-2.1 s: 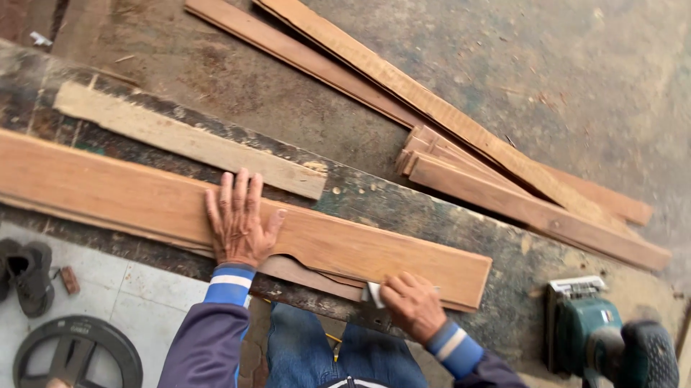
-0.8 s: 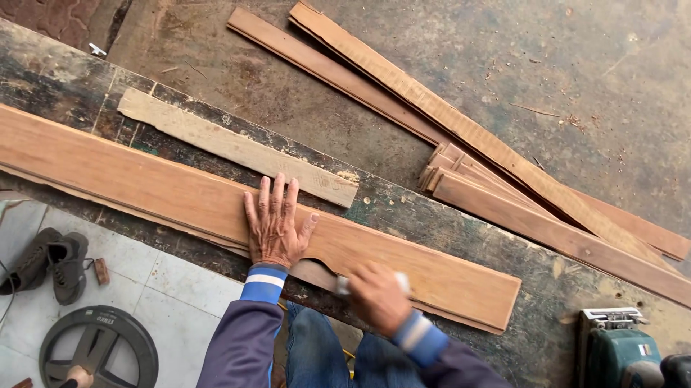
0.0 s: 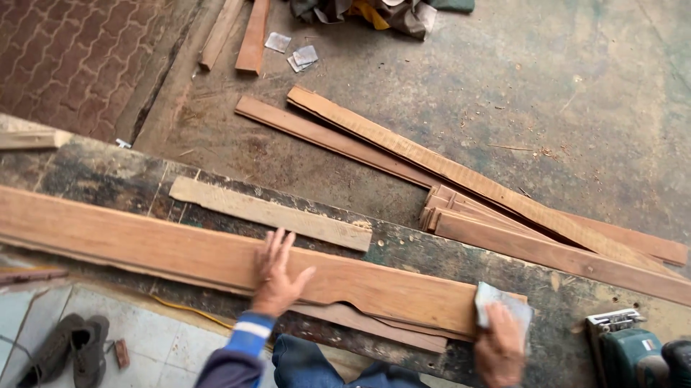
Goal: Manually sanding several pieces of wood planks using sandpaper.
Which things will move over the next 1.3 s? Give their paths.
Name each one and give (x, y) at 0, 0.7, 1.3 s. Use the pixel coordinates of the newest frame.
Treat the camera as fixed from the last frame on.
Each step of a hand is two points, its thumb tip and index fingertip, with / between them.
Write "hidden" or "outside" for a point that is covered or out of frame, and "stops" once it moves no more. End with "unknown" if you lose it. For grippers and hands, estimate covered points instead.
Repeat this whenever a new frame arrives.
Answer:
wide notched wooden plank: (178, 254) (204, 243) (203, 243)
folded gray-white sandpaper: (502, 310) (468, 291) (403, 317)
left hand: (311, 270)/(288, 232) (264, 279)/(265, 228) (265, 271)/(262, 235)
right hand: (493, 325)/(493, 304) (442, 301)/(450, 289) (396, 338)/(400, 313)

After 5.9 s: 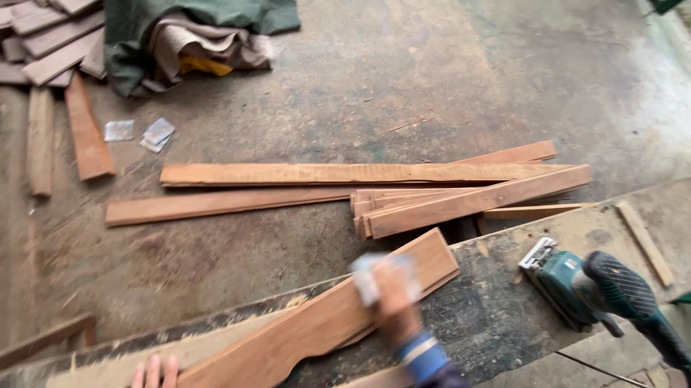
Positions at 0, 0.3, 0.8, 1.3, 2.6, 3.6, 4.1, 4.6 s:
wide notched wooden plank: (189, 383) outside outside outside outside outside outside outside
folded gray-white sandpaper: (384, 278) (339, 308) (366, 290) (362, 300) outside outside outside outside
left hand: (201, 380)/(172, 355) (202, 382)/(170, 351) (194, 383)/(163, 355) outside outside outside outside outside
right hand: (380, 286)/(381, 263) (334, 321)/(327, 297) (347, 299)/(349, 286) (324, 305)/(333, 297) outside outside outside outside

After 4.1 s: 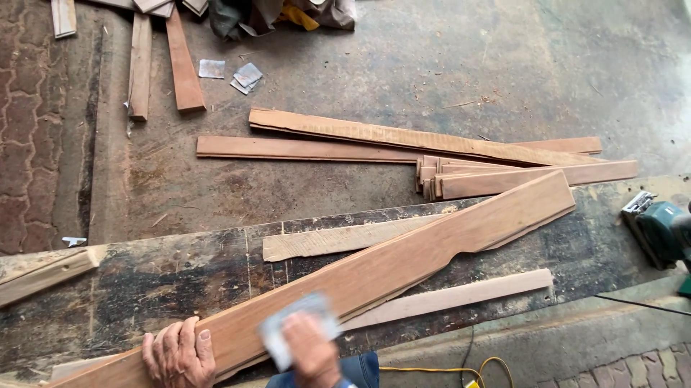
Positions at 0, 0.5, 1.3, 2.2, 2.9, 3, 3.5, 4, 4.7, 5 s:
wide notched wooden plank: (311, 299) (307, 302) (302, 310) (279, 315) (207, 339) (190, 343) (154, 373) (157, 374) outside (152, 382)
folded gray-white sandpaper: (299, 329) (305, 310) (391, 252) (191, 333) outside outside outside outside (34, 379) (145, 333)
left hand: (210, 333)/(196, 319) (207, 331)/(193, 317) (206, 333)/(191, 321) outside outside/(151, 387) outside outside outside outside outside
right hand: (315, 325)/(313, 311) (320, 315)/(317, 296) (381, 270)/(369, 257) (206, 353)/(173, 350) outside outside outside outside outside (156, 345)/(129, 350)

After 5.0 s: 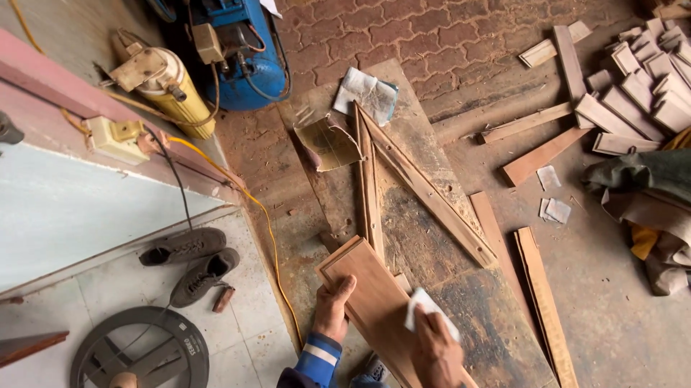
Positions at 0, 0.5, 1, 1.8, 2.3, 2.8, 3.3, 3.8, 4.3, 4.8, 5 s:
wide notched wooden plank: (421, 361) (397, 349) (384, 352) (402, 342) (405, 349) (417, 357) (430, 378) outside outside outside outside
folded gray-white sandpaper: (430, 314) (371, 243) (332, 261) (360, 240) (362, 245) (422, 239) (400, 278) (425, 318) (460, 364) outside outside
left hand: (351, 282)/(352, 284) (364, 299)/(348, 275) (357, 301)/(353, 280) (362, 300)/(344, 277) (362, 307)/(350, 296) (361, 298)/(358, 289) (360, 295)/(359, 283) (351, 295)/(352, 287) (349, 290)/(345, 272) (353, 288)/(348, 267) (361, 297)/(344, 273)
right hand: (419, 323)/(412, 305) (366, 264)/(350, 251) (357, 277)/(341, 273) (381, 262)/(359, 255) (355, 273)/(339, 260) (423, 259)/(419, 253) (392, 301)/(386, 273) (412, 341)/(416, 307) (445, 378)/(453, 351) outside outside

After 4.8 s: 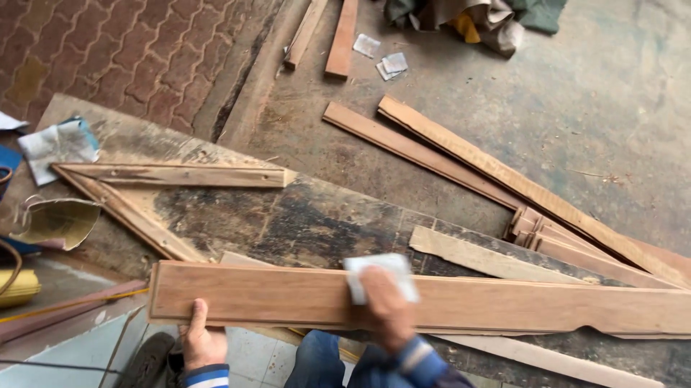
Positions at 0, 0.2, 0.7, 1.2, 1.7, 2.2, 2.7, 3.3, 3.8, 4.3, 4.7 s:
wide notched wooden plank: (434, 304) (431, 306) (465, 304) (472, 305) (455, 304) (450, 304) (498, 307) (521, 303) (521, 303) (517, 316) (517, 316)
folded gray-white sandpaper: (381, 279) (537, 312) (501, 288) (524, 288) (538, 287) (575, 293) (613, 292) (641, 287) outside outside (666, 361)
left hand: (199, 301)/(190, 287) (207, 303)/(182, 297) (411, 281)/(394, 271) (413, 281)/(398, 270) (408, 279)/(395, 269) (401, 279)/(392, 270) (524, 293)/(514, 272) (553, 294)/(544, 277) (553, 294)/(545, 277) outside/(673, 331) (676, 363)/(664, 353)
right hand: (385, 299)/(371, 274) (527, 324)/(529, 305) (494, 306)/(489, 283) (525, 301)/(518, 282) (537, 302)/(530, 282) (573, 305)/(574, 286) (616, 304)/(618, 284) (647, 302)/(646, 284) outside/(690, 296) (684, 354)/outside (664, 367)/(649, 343)

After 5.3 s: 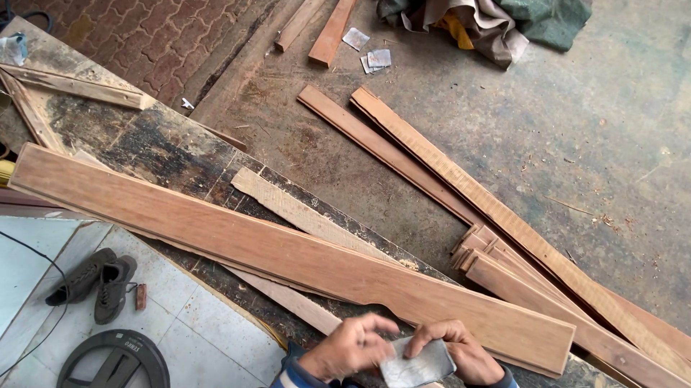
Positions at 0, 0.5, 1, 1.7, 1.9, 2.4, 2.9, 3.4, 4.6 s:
wide notched wooden plank: (265, 250) (265, 250) (250, 229) (219, 219) (210, 219) (210, 225) (174, 212) (151, 198) (213, 224)
folded gray-white sandpaper: (417, 363) (439, 295) (407, 265) (372, 257) (313, 237) (307, 233) (255, 213) (225, 206) (303, 234)
left hand: (385, 347)/(395, 339) (395, 312)/(390, 315) (301, 246)/(288, 225) (290, 243)/(258, 225) (288, 245)/(257, 226) (282, 246)/(254, 227) (136, 203)/(106, 184) (126, 201)/(108, 179) (125, 201)/(109, 179)
right hand: (433, 349)/(415, 356) (429, 302)/(421, 300) (411, 270)/(408, 264) (381, 263)/(371, 254) (339, 245)/(328, 234) (317, 240)/(314, 234) (265, 218)/(257, 205) (226, 214)/(222, 195) (304, 241)/(308, 224)

